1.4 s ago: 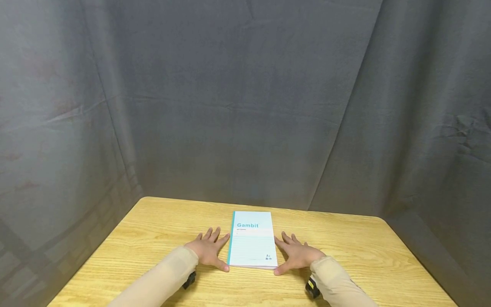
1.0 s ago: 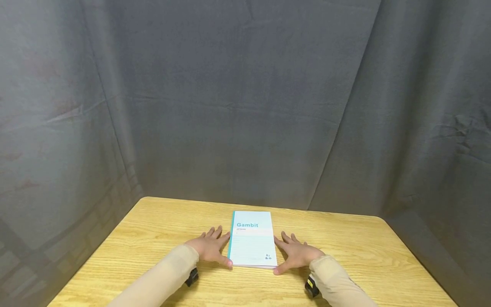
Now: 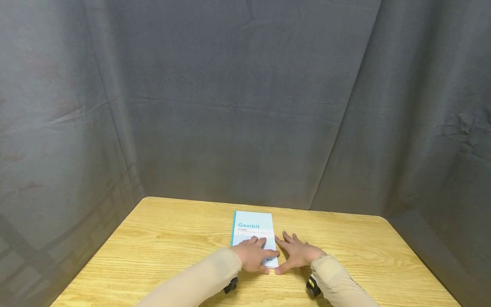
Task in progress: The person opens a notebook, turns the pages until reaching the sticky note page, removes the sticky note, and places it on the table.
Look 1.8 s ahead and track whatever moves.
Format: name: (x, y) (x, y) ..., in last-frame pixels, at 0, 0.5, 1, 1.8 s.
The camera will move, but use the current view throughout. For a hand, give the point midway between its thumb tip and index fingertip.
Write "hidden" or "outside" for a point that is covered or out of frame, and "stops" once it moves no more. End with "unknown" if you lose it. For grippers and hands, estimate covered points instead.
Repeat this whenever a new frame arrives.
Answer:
left hand: (279, 267) (278, 266) (278, 264) (272, 247)

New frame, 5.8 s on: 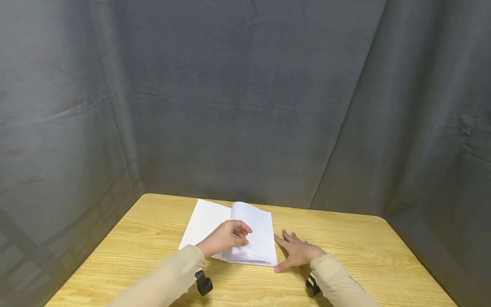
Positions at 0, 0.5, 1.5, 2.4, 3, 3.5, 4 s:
left hand: (251, 241) (256, 256) (257, 262) (256, 252) (254, 253) (245, 239) unknown

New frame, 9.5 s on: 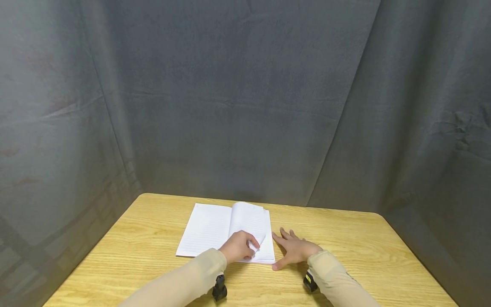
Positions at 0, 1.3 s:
left hand: (258, 257) (236, 230)

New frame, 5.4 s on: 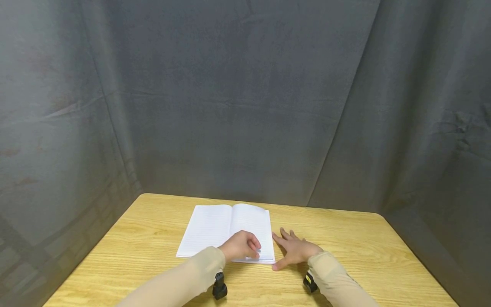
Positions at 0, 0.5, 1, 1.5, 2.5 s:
left hand: (261, 258) (262, 262) (261, 256) (262, 256) (252, 237)

